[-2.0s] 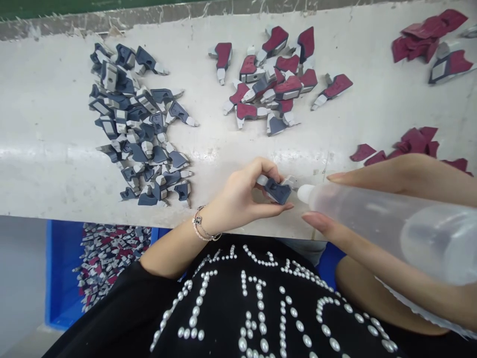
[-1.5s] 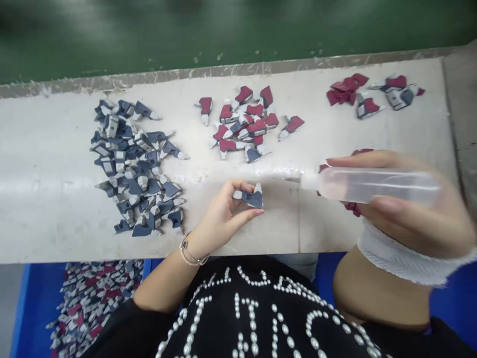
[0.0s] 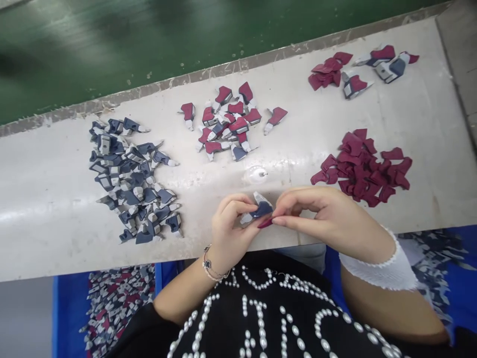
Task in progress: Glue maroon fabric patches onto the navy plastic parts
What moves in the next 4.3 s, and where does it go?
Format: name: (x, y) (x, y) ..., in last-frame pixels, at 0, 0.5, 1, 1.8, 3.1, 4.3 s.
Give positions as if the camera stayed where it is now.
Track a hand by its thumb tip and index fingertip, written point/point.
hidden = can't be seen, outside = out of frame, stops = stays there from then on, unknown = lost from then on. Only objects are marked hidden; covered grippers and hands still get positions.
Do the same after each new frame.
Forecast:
navy and grey plastic part: (259, 208) (261, 212) (259, 217) (263, 233) (258, 224) (258, 222)
maroon fabric patch: (266, 222) (264, 217) (261, 220) (266, 240) (258, 230) hidden
left hand: (267, 216)/(256, 211) (272, 224)/(260, 216) (269, 231)/(255, 221) (270, 248)/(259, 242) (264, 242)/(255, 217) (263, 230)/(246, 230)
right hand: (271, 219)/(275, 225) (268, 210)/(277, 217) (265, 220)/(257, 207) (269, 234)/(262, 237) (271, 234)/(251, 218) (265, 229)/(245, 219)

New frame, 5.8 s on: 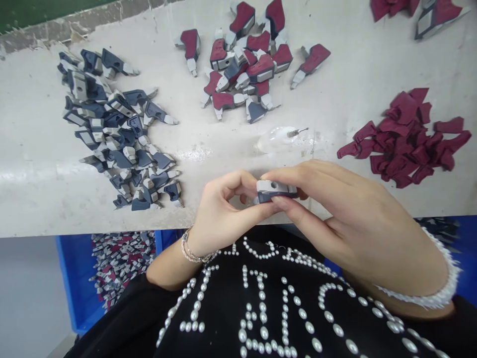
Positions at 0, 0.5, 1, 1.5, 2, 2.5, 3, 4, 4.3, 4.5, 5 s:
clear plastic glue bottle: (277, 138) (277, 138) (277, 138) (277, 138) (277, 138) (296, 149) (403, 174) (420, 137) (378, 180) (358, 183) (344, 182)
navy and grey plastic part: (274, 190) (272, 193) (273, 191) (272, 191) (207, 134) (193, 90) stops
maroon fabric patch: hidden hidden hidden (272, 199) (208, 130) (191, 86) stops
navy and grey plastic part: hidden hidden hidden hidden hidden (147, 113) (158, 113) (261, 161) (263, 164) (260, 167) (259, 169)
left hand: (286, 203)/(257, 203) (283, 205)/(259, 205) (284, 201)/(258, 202) (281, 215)/(264, 200) (211, 135)/(209, 138) (150, 119)/(160, 98) (170, 117)/(177, 109) (277, 182)/(258, 151) (281, 186)/(260, 157) (283, 191)/(262, 160) (282, 196)/(261, 162)
right hand: (284, 197)/(262, 185) (286, 197)/(263, 189) (287, 193)/(264, 191) (290, 196)/(264, 186) (293, 173)/(290, 150) (292, 144)/(286, 127) (406, 191)/(349, 160) (330, 173)/(330, 136) (297, 181)/(314, 157) (293, 180)/(306, 164) (283, 183)/(287, 162)

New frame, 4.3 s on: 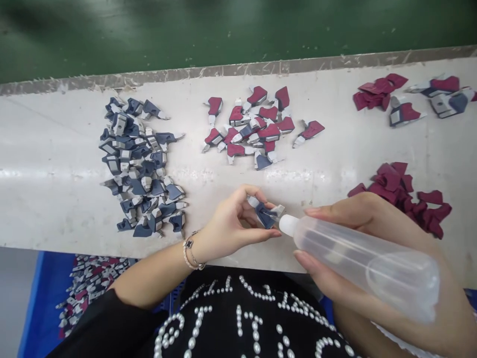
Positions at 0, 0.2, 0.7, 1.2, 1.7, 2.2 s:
clear plastic glue bottle: (364, 261) (346, 259) (331, 257) (328, 255) (321, 256) (339, 278)
left hand: (282, 239)/(264, 205) (284, 243)/(266, 208) (282, 249)/(265, 211) (279, 242)/(266, 209) (276, 240)/(264, 207) (276, 240)/(261, 208)
right hand: (297, 243)/(311, 226) (293, 241)/(304, 231) (285, 244)/(289, 227) (279, 243)/(297, 244) (278, 248)/(299, 247) (281, 268)/(294, 257)

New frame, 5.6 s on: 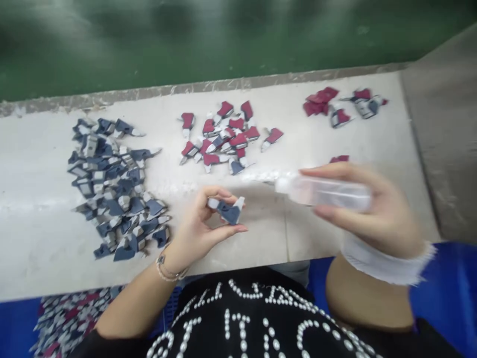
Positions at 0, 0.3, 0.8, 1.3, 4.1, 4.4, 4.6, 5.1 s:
clear plastic glue bottle: (326, 192) (260, 192) (264, 190) stops
navy and grey plastic part: (228, 210) (226, 213) hidden hidden (237, 222) stops
maroon fabric patch: hidden hidden hidden (305, 180) (277, 234) (273, 235) (274, 235) (268, 235)
right hand: (307, 200)/(305, 176) (256, 200)/(254, 181) (299, 192)/(300, 180) (295, 183)/(295, 176) (280, 235)/(276, 237) (273, 236)/(272, 238) stops

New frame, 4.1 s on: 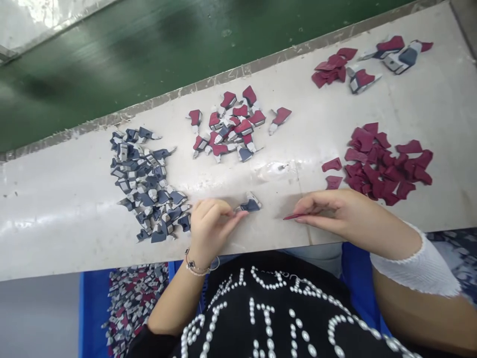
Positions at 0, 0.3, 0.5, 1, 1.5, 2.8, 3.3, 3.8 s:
navy and grey plastic part: (250, 205) (249, 205) (249, 205) (249, 205) (255, 212) (253, 224) stops
maroon fabric patch: (294, 216) (289, 217) (290, 216) (284, 217) (260, 222) (255, 228) (256, 234) (256, 229)
left hand: (247, 215)/(232, 217) (249, 239)/(227, 262) unknown
right hand: (295, 216)/(293, 219) (289, 217)/(289, 220) (287, 218)/(288, 221) (287, 216)/(288, 219) (264, 223)/(272, 225) (258, 227)/(262, 221) (260, 223)/(264, 234) (265, 229)/(255, 222)

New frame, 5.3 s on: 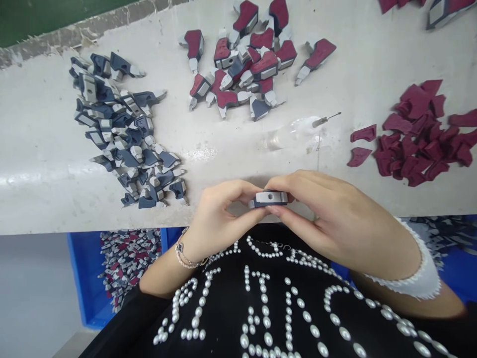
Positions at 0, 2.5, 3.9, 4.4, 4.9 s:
navy and grey plastic part: (269, 199) (426, 179) hidden hidden hidden
right hand: (273, 206)/(266, 200) (474, 204)/(409, 166) unknown

